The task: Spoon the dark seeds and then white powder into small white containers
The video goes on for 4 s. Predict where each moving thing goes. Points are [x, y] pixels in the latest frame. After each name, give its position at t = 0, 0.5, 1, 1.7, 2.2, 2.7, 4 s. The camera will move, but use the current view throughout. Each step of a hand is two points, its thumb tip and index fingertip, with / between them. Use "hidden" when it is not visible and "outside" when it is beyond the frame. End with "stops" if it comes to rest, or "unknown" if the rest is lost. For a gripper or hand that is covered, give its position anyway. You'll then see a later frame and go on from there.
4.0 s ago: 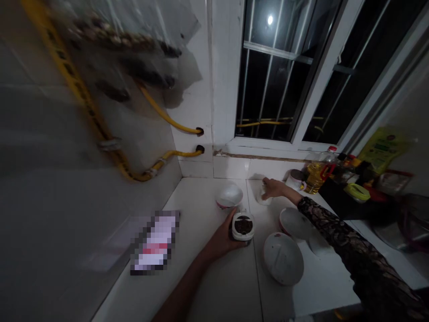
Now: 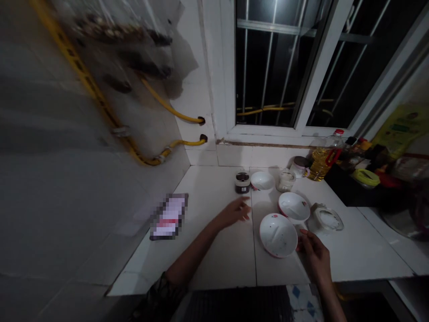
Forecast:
white bowl with red pattern: [278, 235] [262, 225] [217, 187] [221, 184] [223, 183] stops
clear flip-lid seasoning jar with white rim: [326, 219] [326, 219] [326, 219] [326, 219] [326, 219] [326, 219] [329, 238]
left hand: [250, 208]/[249, 199] [250, 220]/[255, 211] [210, 184]/[208, 181] [214, 180]/[212, 177] unknown
right hand: [302, 232]/[300, 232] [304, 237]/[300, 234] [303, 237]/[300, 234] [303, 236]/[299, 234] [304, 236]/[300, 234] [330, 245]/[351, 239] [318, 240]/[344, 219]

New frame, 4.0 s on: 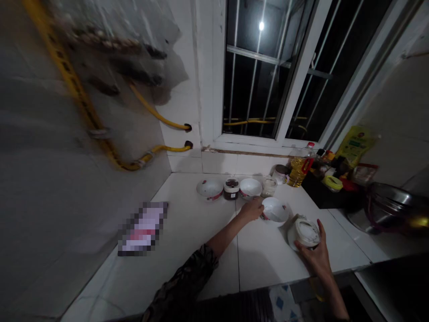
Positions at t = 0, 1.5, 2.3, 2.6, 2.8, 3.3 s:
white bowl with red pattern: [275, 211] [245, 237] stops
clear flip-lid seasoning jar with white rim: [303, 233] [231, 207] [217, 212] [215, 214] [215, 214] [220, 215]
small white plastic spoon: hidden hidden hidden [245, 230] [259, 220] [267, 245]
left hand: [267, 207]/[265, 204] [226, 183]/[227, 192] [210, 198]/[206, 201] [207, 200]/[205, 204] [206, 201]/[204, 205] [208, 205]/[208, 202]
right hand: [296, 238]/[316, 218] [229, 223]/[235, 180] [248, 243]/[249, 243] [247, 235]/[249, 238] [260, 226]/[263, 233] [261, 246]/[267, 255]

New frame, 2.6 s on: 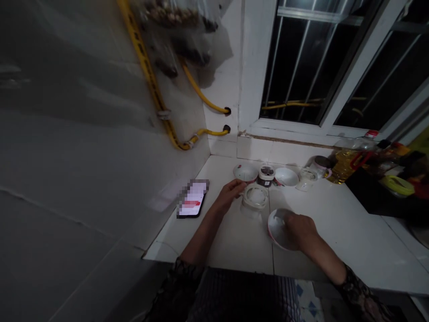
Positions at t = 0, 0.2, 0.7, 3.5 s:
small white plastic spoon: [281, 220] [297, 213] [308, 240] [305, 234]
right hand: [282, 225]/[284, 228] [299, 219]/[301, 227] [302, 240]/[305, 250] [306, 231]/[300, 234]

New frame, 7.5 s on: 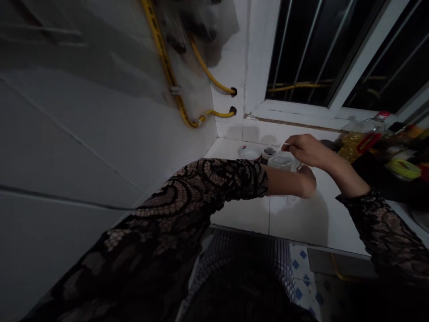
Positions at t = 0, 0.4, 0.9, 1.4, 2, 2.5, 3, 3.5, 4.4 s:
clear flip-lid seasoning jar with white rim: hidden hidden hidden [278, 169] [270, 162] [280, 158] [275, 168] [276, 164] [262, 166]
small white plastic spoon: [286, 146] [306, 145] [335, 143] [368, 141] [325, 184] [318, 182] [317, 182] [335, 188] [319, 183]
right hand: [290, 148]/[282, 153] [288, 152]/[281, 158] [287, 151]/[280, 157] [340, 157]/[337, 154] [310, 190]/[304, 194] [312, 189]/[302, 196] [307, 192]/[304, 198] [311, 194]/[306, 198] [307, 193]/[304, 191]

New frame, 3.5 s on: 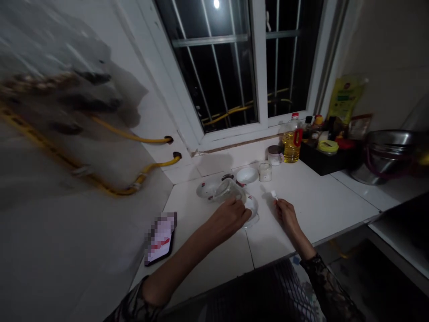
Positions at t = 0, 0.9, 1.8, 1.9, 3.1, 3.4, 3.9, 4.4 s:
clear flip-lid seasoning jar with white rim: [230, 192] [219, 200] [214, 211] [217, 210] [221, 208] [225, 207] stops
small white plastic spoon: [275, 197] [258, 201] [225, 218] [226, 217] stops
left hand: [244, 214]/[244, 220] [205, 200]/[200, 200] [202, 197]/[207, 198] [202, 193]/[208, 194] [209, 203]/[212, 197] [216, 200]/[219, 195] [219, 199]/[222, 194] [220, 199]/[223, 195]
right hand: [275, 201]/[274, 206] [271, 202]/[269, 201] [255, 191]/[259, 200] [255, 190]/[257, 200] [255, 204]/[250, 200] [261, 205]/[254, 201] [260, 198]/[253, 195] [257, 195]/[254, 195]

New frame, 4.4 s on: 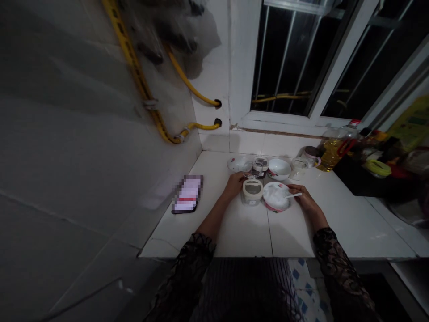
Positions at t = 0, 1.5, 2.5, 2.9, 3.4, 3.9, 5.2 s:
small white plastic spoon: [292, 196] [284, 182] [286, 183] [285, 184] [289, 182] [265, 179] [287, 184]
right hand: [287, 190]/[281, 188] [294, 175]/[292, 178] [293, 176]/[290, 180] [290, 177]/[288, 182] [296, 177]/[294, 181] [275, 178]/[270, 181] [292, 177]/[290, 183]

